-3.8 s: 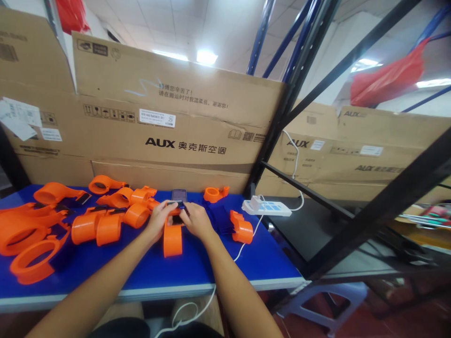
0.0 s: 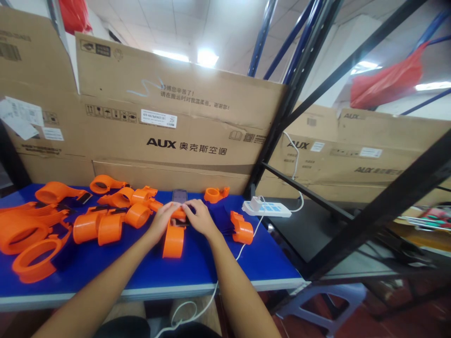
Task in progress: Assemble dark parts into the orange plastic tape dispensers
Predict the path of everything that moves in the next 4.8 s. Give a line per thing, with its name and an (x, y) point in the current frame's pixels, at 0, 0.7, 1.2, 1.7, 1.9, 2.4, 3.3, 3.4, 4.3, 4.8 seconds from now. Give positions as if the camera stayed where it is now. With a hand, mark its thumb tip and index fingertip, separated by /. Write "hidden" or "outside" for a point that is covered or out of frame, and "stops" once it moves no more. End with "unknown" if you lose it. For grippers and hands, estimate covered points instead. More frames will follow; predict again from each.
orange tape dispenser: (173, 236) (178, 238) (176, 237) (171, 233) (161, 226) (157, 222) (176, 212) (180, 209) (229, 194) (227, 196)
thin metal blade: hidden (180, 204) (182, 204) (185, 201) (197, 196) (175, 226) stops
left hand: (180, 204)/(181, 206) (182, 205)/(184, 206) (180, 205)/(181, 203) (173, 201)/(177, 200) (163, 194)/(168, 195) (158, 188)/(164, 199) (161, 192)/(162, 191) (163, 193)/(162, 188) (169, 196)/(172, 196) (165, 193)/(170, 198)
right hand: (184, 205)/(182, 207) (187, 203)/(187, 207) (187, 203)/(189, 206) (191, 200)/(193, 203) (200, 197)/(201, 200) (180, 222)/(178, 223) (179, 212)/(176, 200) (182, 207)/(180, 197) (229, 189)/(234, 191) (225, 191)/(229, 193)

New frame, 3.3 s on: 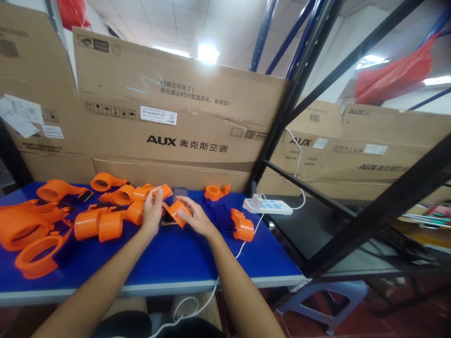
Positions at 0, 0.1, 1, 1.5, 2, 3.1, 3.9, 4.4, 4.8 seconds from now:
orange tape dispenser: (175, 209) (180, 206) (230, 192) (228, 193) stops
orange tape dispenser: (111, 224) (111, 224) (111, 224) (111, 224) (111, 224) (111, 224) (124, 201) (172, 202) (185, 211)
dark blue plastic plate: hidden hidden hidden hidden hidden hidden hidden (182, 197) (194, 207)
small black plastic piece: hidden hidden hidden hidden hidden hidden hidden (180, 183) (192, 189)
left hand: (161, 189)/(163, 188) (164, 190)/(163, 186) (170, 194)/(173, 194) (166, 190)/(170, 195) (166, 192)/(170, 196) (170, 204)/(169, 197) (136, 198)/(122, 181) (181, 214)/(182, 195) (194, 222)/(197, 205)
right hand: (179, 209)/(177, 197) (182, 204)/(181, 194) (230, 187)/(235, 189) (225, 188)/(229, 190) (229, 190)/(235, 190) unknown

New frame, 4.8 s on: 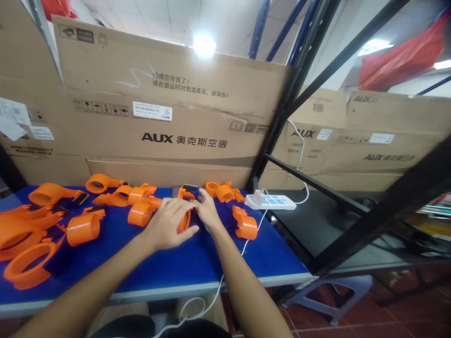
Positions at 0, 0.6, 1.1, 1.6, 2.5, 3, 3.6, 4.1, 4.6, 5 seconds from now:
orange tape dispenser: (183, 212) (175, 228) (174, 228) (176, 228) (164, 227) (163, 228) (173, 228) stops
dark blue plastic plate: (192, 207) (178, 207) (178, 206) (177, 207) (174, 210) (215, 195) hidden hidden hidden hidden
small dark blue plastic piece: hidden hidden hidden hidden (170, 200) (171, 199) (185, 197) (187, 208) stops
small black plastic piece: (190, 188) (178, 197) (177, 197) (176, 197) (169, 191) (170, 193) (174, 196) (176, 200) (176, 201) hidden
left hand: (193, 223)/(196, 205) (174, 198)/(177, 195) (174, 200)/(176, 197) (174, 199)/(176, 196) (165, 192)/(171, 198) (164, 193)/(169, 202) (171, 197)/(172, 198) (176, 201)/(177, 201) (174, 200)/(175, 203) (171, 197)/(172, 206)
right hand: (190, 199)/(191, 188) (179, 209)/(184, 213) (184, 211)/(184, 216) (185, 209)/(189, 215) (177, 210)/(177, 216) (223, 196)/(222, 186) (188, 201)/(186, 190) (183, 208)/(179, 200) (182, 208)/(178, 198) (185, 208)/(181, 192)

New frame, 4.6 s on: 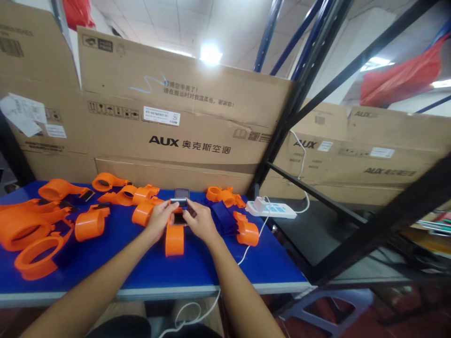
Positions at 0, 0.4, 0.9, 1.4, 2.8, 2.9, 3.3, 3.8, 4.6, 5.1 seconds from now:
orange tape dispenser: (175, 234) (175, 230) (179, 231) (175, 232) (171, 235) (171, 236) (171, 235) (174, 234) (158, 220) hidden
small dark blue plastic piece: (190, 210) (191, 212) (187, 207) (188, 211) (208, 201) hidden hidden hidden hidden hidden
left hand: (178, 202)/(178, 205) (175, 199)/(175, 208) (179, 200)/(182, 205) (177, 200)/(178, 206) (178, 202)/(178, 207) (178, 202)/(178, 208) (178, 202)/(178, 207) (178, 201)/(178, 206) (163, 191)/(171, 194) unknown
right hand: (185, 210)/(181, 201) (188, 210)/(184, 195) (186, 214)/(185, 199) (185, 212)/(184, 199) (210, 195)/(210, 196) (213, 194)/(212, 194) (216, 194)/(213, 193) (183, 209)/(179, 200) (180, 213)/(178, 206) (189, 200)/(185, 199)

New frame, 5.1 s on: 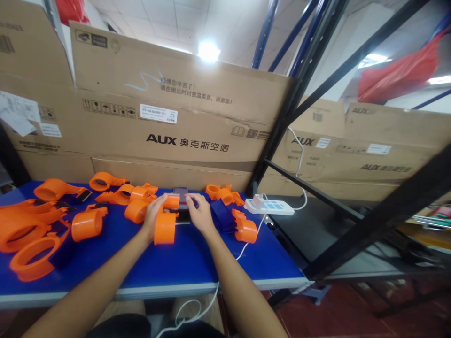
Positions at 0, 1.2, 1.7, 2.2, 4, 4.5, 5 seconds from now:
orange tape dispenser: hidden hidden (157, 222) (176, 216) (150, 216) (138, 212) (126, 224)
orange tape dispenser: (104, 180) (104, 180) (104, 180) (104, 180) (102, 160) (146, 160) (178, 183)
dark blue plastic plate: hidden hidden hidden hidden (107, 173) (160, 167) (192, 187)
right hand: (187, 198)/(183, 197) (190, 206)/(190, 207) (179, 222)/(178, 221) (179, 214)/(173, 201) (148, 217)/(154, 203) (138, 212)/(144, 204) (195, 179)/(193, 180)

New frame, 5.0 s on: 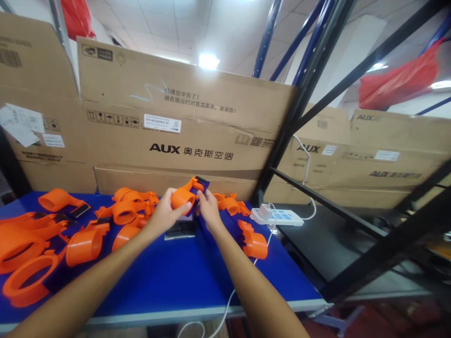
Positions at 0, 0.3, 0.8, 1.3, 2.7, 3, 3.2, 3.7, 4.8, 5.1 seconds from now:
orange tape dispenser: (183, 196) (197, 213) (180, 234) (180, 238) (167, 237) (172, 239) (175, 240) (174, 247) (178, 242) (180, 243)
dark blue plastic plate: (197, 198) (200, 199) (189, 214) (190, 217) (215, 216) hidden hidden hidden hidden hidden
small dark blue plastic piece: hidden hidden hidden hidden (178, 205) (186, 207) (191, 208) (192, 218) (192, 219) (189, 212)
left hand: (188, 202)/(183, 194) (180, 198)/(182, 195) (180, 206)/(183, 204) (182, 209)/(183, 204) (167, 201)/(171, 210) unknown
right hand: (200, 190)/(197, 191) (198, 196)/(193, 198) (190, 212)/(190, 220) (192, 216)/(195, 224) (215, 212)/(214, 214) (210, 212)/(210, 209) (192, 215)/(192, 202) (189, 219)/(188, 206) (192, 219)/(188, 205) (193, 221)/(188, 206)

